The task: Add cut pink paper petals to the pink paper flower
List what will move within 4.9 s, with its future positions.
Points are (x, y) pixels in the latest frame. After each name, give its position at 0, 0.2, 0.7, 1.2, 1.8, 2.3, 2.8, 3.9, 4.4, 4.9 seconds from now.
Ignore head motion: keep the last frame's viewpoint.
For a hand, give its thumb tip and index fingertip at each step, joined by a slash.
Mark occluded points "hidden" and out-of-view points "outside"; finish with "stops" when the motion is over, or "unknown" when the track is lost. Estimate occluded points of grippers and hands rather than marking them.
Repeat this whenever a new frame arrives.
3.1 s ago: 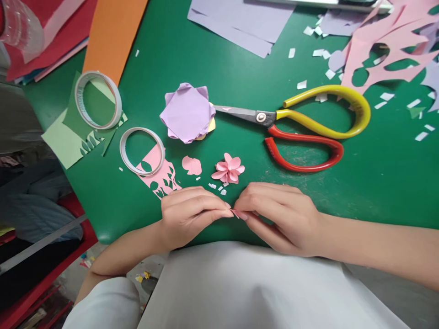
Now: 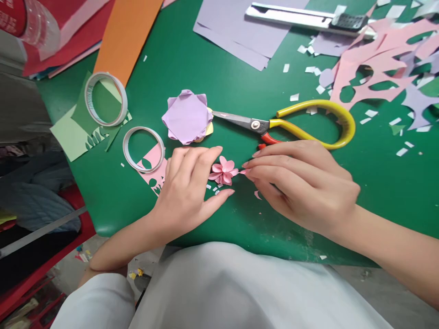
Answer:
pink paper flower: (224, 171) (224, 171) (223, 171) (241, 173) (228, 199) (226, 198) (229, 212) (231, 216) (234, 213) (234, 205)
folded pink paper petal: (244, 172) (244, 171) (240, 167) (253, 178) (249, 204) (254, 197) (247, 207) (242, 215) hidden hidden
left hand: (227, 183)/(225, 152) (232, 181)/(227, 154) (220, 174)/(223, 161) (232, 186)/(235, 158) (237, 212)/(236, 198) (235, 206)/(236, 194) (232, 219)/(235, 196) (232, 218)/(236, 200) (243, 222)/(231, 203) (242, 212)/(230, 194)
right hand: (254, 172)/(247, 178) (255, 171)/(247, 177) (252, 166)/(246, 172) (256, 178)/(249, 184) (262, 205)/(245, 212) (282, 209)/(266, 218) (284, 228)/(257, 221) (245, 229)/(249, 234) (250, 261)/(247, 229) (251, 204)/(240, 205)

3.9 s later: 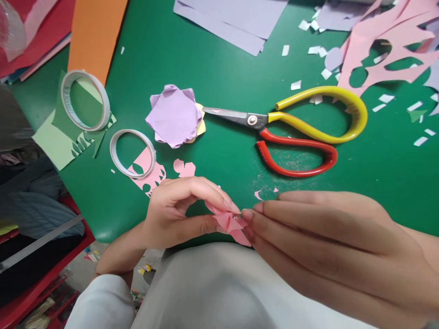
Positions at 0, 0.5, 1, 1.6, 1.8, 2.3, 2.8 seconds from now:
pink paper flower: (229, 222) (232, 219) (231, 210) (229, 205) stops
left hand: (230, 228)/(233, 211) (242, 233)/(227, 212) (240, 221)/(226, 201) (238, 212)/(226, 199) (238, 214)/(225, 201) (237, 218)/(225, 197) (237, 213)/(224, 196)
right hand: (245, 237)/(249, 242) (251, 274)/(247, 236) (250, 210)/(238, 212) (253, 208)/(240, 212) (254, 211)/(239, 217) (256, 212)/(241, 220) (259, 216)/(238, 219)

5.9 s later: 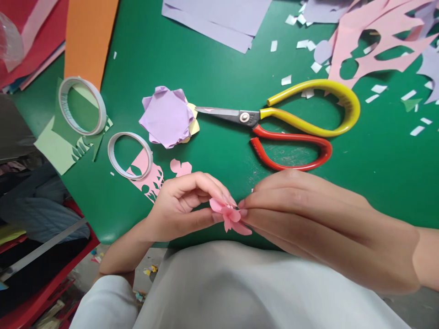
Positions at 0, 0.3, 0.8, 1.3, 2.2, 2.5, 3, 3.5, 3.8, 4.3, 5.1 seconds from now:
pink paper flower: (229, 216) (228, 210) (227, 204) (225, 204) (223, 197) (224, 199) (225, 196) (227, 198) (227, 198) (225, 195) (221, 187)
left hand: (230, 215)/(228, 207) (229, 210)/(225, 204) (226, 203)/(223, 196) (224, 204)/(218, 197) (225, 200)/(217, 194) (223, 199)/(217, 193) (225, 201)/(221, 192) (226, 204)/(223, 196) (225, 202)/(223, 195) (223, 198)/(218, 187) (221, 188)/(206, 178)

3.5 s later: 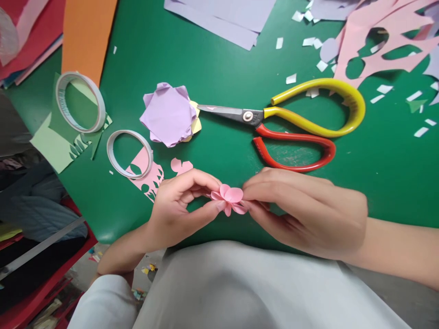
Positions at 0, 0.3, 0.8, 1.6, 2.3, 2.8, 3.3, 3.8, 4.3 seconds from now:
pink paper flower: (229, 198) (229, 198) (227, 195) (223, 187) (226, 182) (222, 169) stops
left hand: (228, 204)/(225, 196) (226, 202)/(225, 195) (225, 198)/(220, 187) (223, 188)/(208, 177) (217, 187)/(216, 179) (209, 178)/(217, 172) (204, 177)/(217, 174) (200, 171)/(204, 175) (207, 173)/(209, 175)
right hand: (244, 195)/(238, 205) (242, 198)/(244, 205) (244, 195)/(238, 205) (242, 193)/(246, 191) (248, 190)/(236, 200) (242, 177)/(231, 188) (239, 173)/(234, 181) (264, 177)/(263, 181) (232, 169)/(239, 169)

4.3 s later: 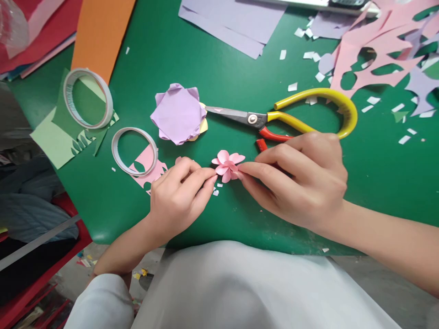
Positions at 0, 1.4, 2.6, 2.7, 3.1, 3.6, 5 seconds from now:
scissors with yellow and red handles: (268, 121) (268, 121) (274, 119) (282, 125) (294, 123) (273, 162) hidden
thin white tape roll: (134, 152) (134, 152) (134, 152) (134, 152) (136, 154) (126, 160) (154, 171)
left hand: (211, 172)/(213, 175) (214, 178)/(220, 181) (130, 195)/(147, 196) (137, 172)/(139, 169) (155, 164)/(153, 163) (142, 174)/(132, 167) (169, 193)/(175, 205)
right hand: (236, 169)/(243, 169) (239, 158)/(243, 158) (288, 141)/(286, 113) (294, 139)/(292, 115) (293, 132)/(306, 121) (241, 185)/(274, 145) unknown

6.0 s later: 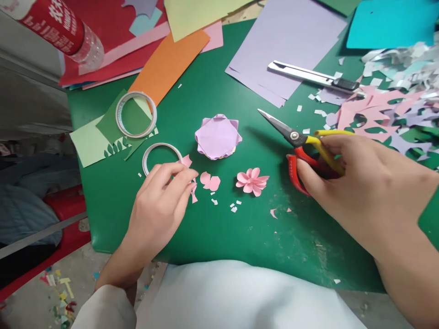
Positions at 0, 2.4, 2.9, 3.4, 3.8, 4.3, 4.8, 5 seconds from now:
cut pink paper petal: (205, 178) (213, 193) (230, 210) (236, 213) (239, 214) (241, 224) (245, 216) (246, 216)
left hand: (188, 180)/(198, 177) (214, 196)/(215, 183) (231, 211)/(232, 201) (240, 218)/(234, 203) (242, 215)/(236, 204) (246, 223)/(242, 217) (240, 214)/(244, 223) (240, 213)/(246, 223)

